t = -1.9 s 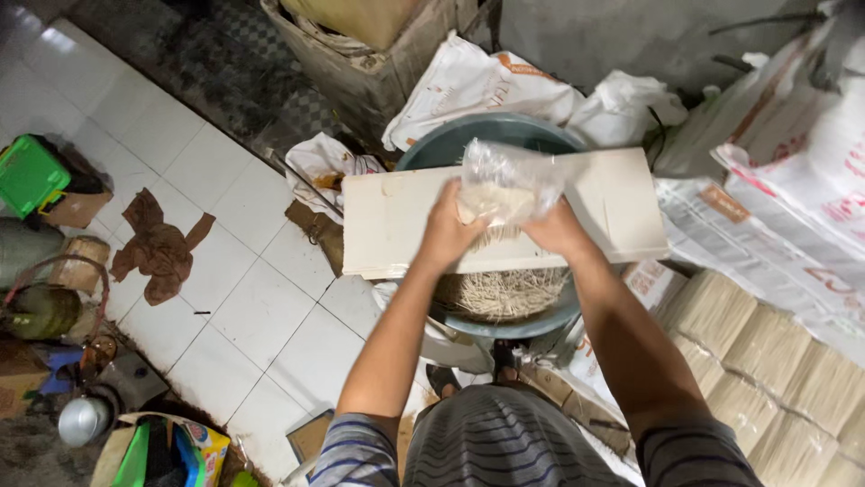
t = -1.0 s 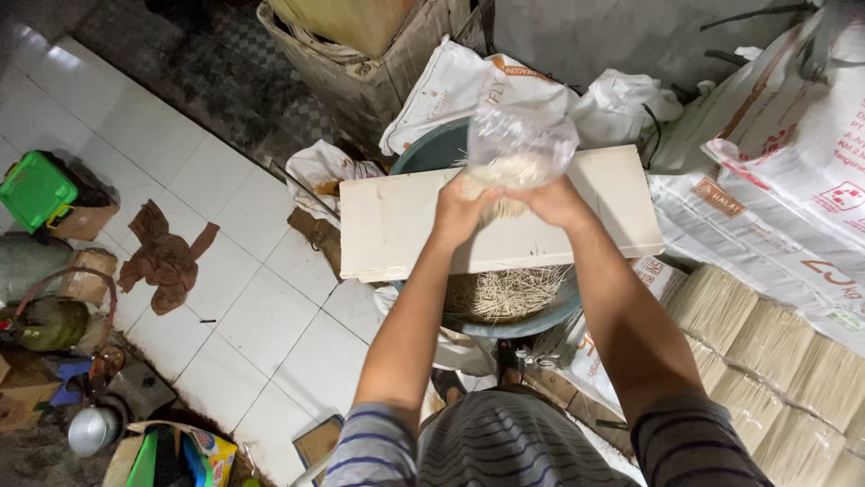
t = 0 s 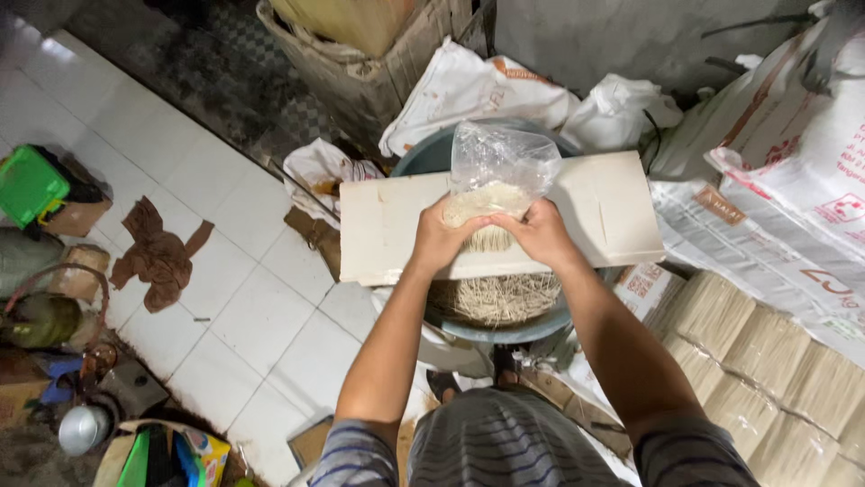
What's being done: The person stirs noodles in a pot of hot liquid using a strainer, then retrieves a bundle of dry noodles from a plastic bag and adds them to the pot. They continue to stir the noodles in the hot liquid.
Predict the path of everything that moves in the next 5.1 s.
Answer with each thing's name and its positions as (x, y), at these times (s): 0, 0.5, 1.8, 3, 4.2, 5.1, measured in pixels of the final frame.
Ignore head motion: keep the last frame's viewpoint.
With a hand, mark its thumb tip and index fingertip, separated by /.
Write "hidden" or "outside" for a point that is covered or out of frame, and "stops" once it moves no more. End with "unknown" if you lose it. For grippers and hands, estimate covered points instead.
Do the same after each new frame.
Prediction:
clear plastic bag of dry noodles: (493, 199) (482, 192) (455, 201) (478, 198) (480, 202) (564, 239)
left hand: (487, 219)/(478, 194) (479, 212)/(467, 180) (452, 224)/(444, 200) (478, 228)/(460, 192) (479, 217)/(474, 188) (540, 235)/(544, 204)
right hand: (496, 216)/(502, 187) (487, 206)/(493, 177) (459, 227)/(461, 204) (479, 221)/(479, 197) (501, 212)/(493, 186) (563, 257)/(560, 223)

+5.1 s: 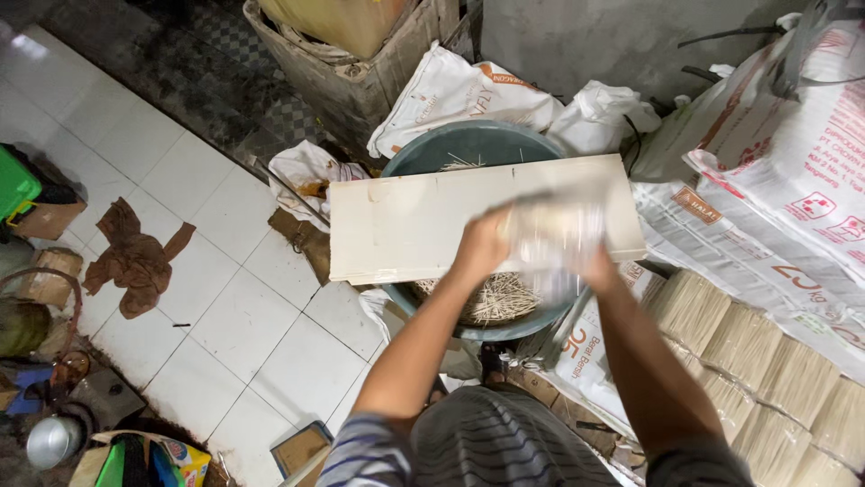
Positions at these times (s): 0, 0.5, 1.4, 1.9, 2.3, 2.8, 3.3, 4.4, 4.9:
clear plastic bag of dry noodles: (551, 239) (477, 195) (470, 200) (474, 185) (477, 210) (469, 200) (472, 197) (486, 238) (488, 338)
left hand: (529, 235)/(533, 205) (469, 226)/(452, 198) (469, 218)/(463, 194) (464, 205)/(455, 174) (466, 228)/(459, 201) (466, 225)/(450, 192) (469, 215)/(464, 196) (476, 260)/(469, 241) (480, 360)/(491, 359)
right hand: (550, 257)/(547, 225) (486, 206)/(482, 182) (469, 225)/(467, 193) (468, 206)/(460, 176) (479, 233)/(484, 187) (471, 219)/(472, 196) (474, 221)/(473, 187) (493, 261)/(490, 247) (512, 324)/(504, 319)

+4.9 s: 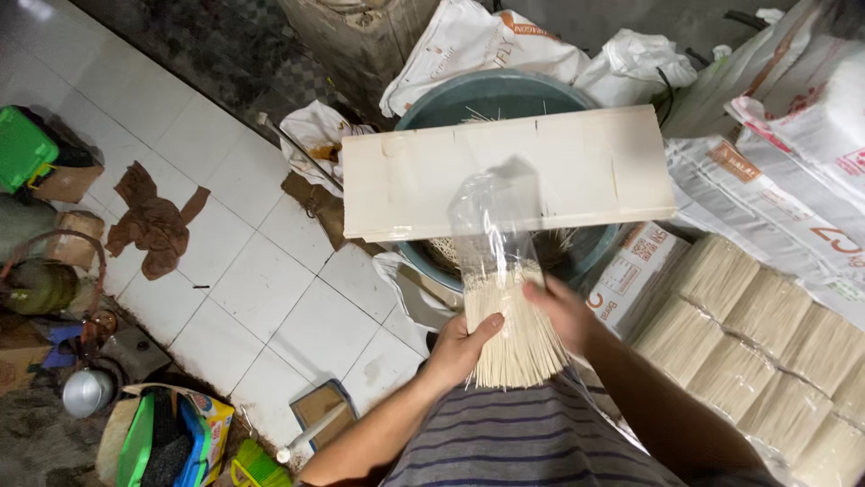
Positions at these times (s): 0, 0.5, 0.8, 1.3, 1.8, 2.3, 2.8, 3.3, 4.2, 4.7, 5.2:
clear plastic bag of dry noodles: (506, 300) (505, 294) (494, 155) (483, 155) (484, 153) (485, 153) (483, 153) (482, 151) (484, 160) (482, 153) (485, 150)
left hand: (497, 321)/(508, 321) (497, 304)/(498, 292) (478, 179)/(465, 156) (477, 181)/(466, 141) (482, 173)/(476, 148) (481, 184)/(463, 149) (484, 173)/(478, 152) (485, 182)/(476, 151) (485, 192)/(465, 145) (481, 179)/(471, 158) (483, 176)/(471, 146)
right hand: (530, 287)/(521, 283) (505, 300)/(495, 286) (495, 172)/(494, 137) (486, 170)/(488, 115) (479, 177)/(489, 144) (493, 174)/(494, 146) (484, 177)/(494, 143) (490, 178)/(492, 152) (493, 192)/(495, 174) (484, 178)/(493, 136) (487, 175)/(487, 146)

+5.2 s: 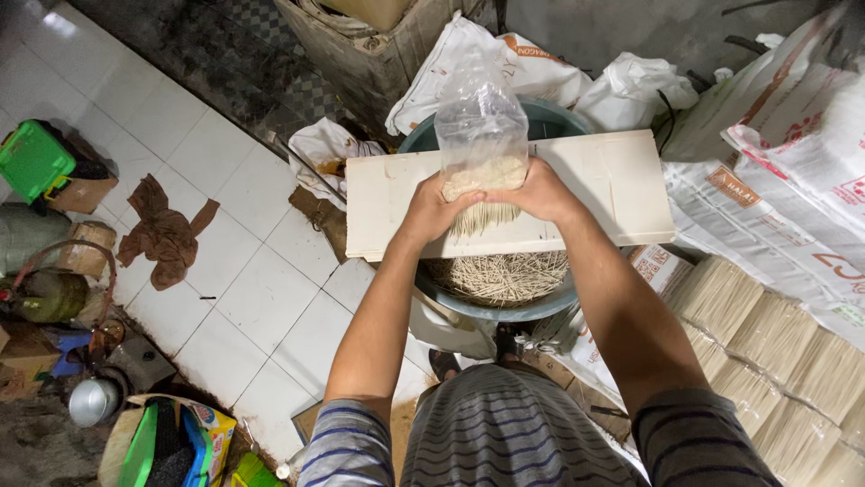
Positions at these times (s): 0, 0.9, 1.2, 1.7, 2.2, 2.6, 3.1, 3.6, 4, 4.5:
clear plastic bag of dry noodles: (484, 170) (488, 169) (478, 172) (492, 175) (481, 173) (486, 174) (495, 167) (494, 172) (489, 230) (496, 189)
left hand: (482, 196)/(470, 166) (483, 205)/(460, 171) (482, 199)/(478, 179) (490, 202)/(465, 166) (480, 198)/(471, 175) (483, 200)/(476, 176) (487, 198)/(480, 174) (483, 197)/(469, 172) (477, 211)/(471, 201) (482, 210)/(478, 191)
right hand: (485, 195)/(486, 166) (486, 191)/(490, 161) (483, 192)/(484, 169) (487, 194)/(502, 142) (482, 197)/(493, 157) (484, 203)/(489, 172) (494, 192)/(497, 150) (482, 195)/(494, 163) (513, 228)/(496, 187) (481, 209)/(476, 194)

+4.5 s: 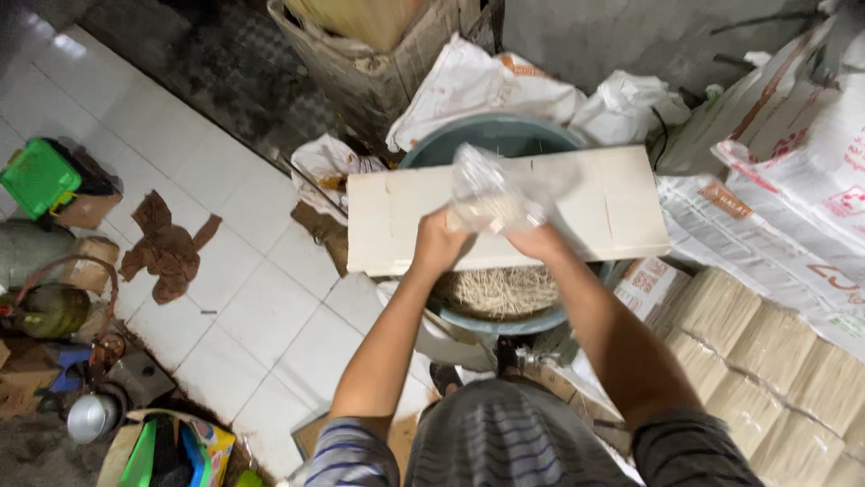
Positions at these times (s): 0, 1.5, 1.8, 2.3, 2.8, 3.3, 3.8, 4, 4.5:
clear plastic bag of dry noodles: (495, 204) (496, 346) (503, 339) (542, 296) (600, 267) (658, 288) (604, 267) (547, 193) (517, 177)
left hand: (481, 225)/(477, 206) (484, 362)/(458, 329) (503, 380)/(493, 358) (457, 327)/(454, 324) (486, 262)/(449, 216) (546, 216)/(516, 176) (590, 260)/(592, 241) (532, 206)/(533, 184) (519, 200)/(496, 169)
right hand: (481, 224)/(476, 209) (505, 352)/(492, 335) (513, 338)/(495, 326) (559, 294)/(538, 295) (625, 275)/(596, 261) (691, 295)/(657, 284) (618, 274)/(602, 256) (547, 210)/(555, 182) (511, 203)/(536, 167)

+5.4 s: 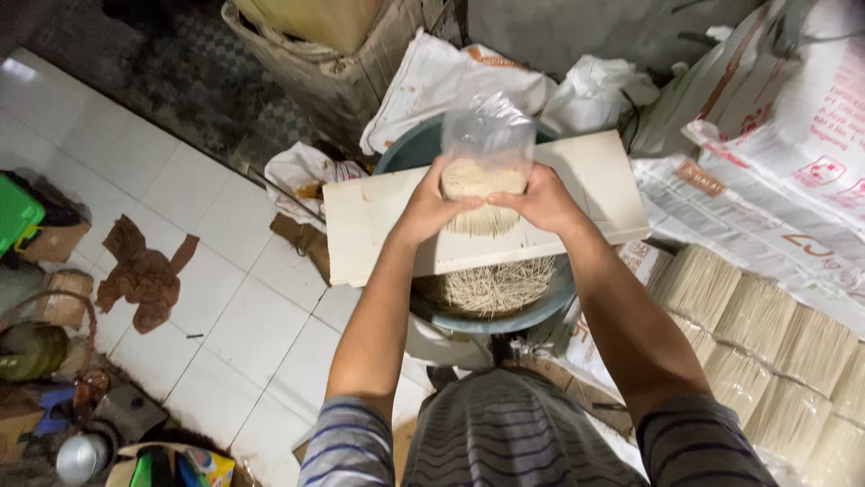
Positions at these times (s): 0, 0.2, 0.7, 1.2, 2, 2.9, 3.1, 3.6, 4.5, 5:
clear plastic bag of dry noodles: (485, 174) (492, 176) (478, 182) (468, 176) (456, 188) (459, 181) (460, 179) (465, 180) (472, 179) (372, 255)
left hand: (483, 199)/(471, 161) (482, 206)/(472, 169) (476, 210)/(468, 181) (471, 201)/(455, 174) (457, 211)/(446, 191) (459, 208)/(446, 187) (461, 210)/(439, 181) (454, 207)/(447, 177) (464, 211)/(452, 185) (372, 272)/(358, 261)
right hand: (492, 202)/(489, 173) (487, 205)/(487, 181) (480, 202)/(483, 171) (474, 196)/(477, 163) (462, 217)/(475, 170) (464, 214)/(473, 163) (472, 198)/(469, 181) (462, 214)/(467, 189) (474, 201)/(472, 187) (382, 256)/(378, 239)

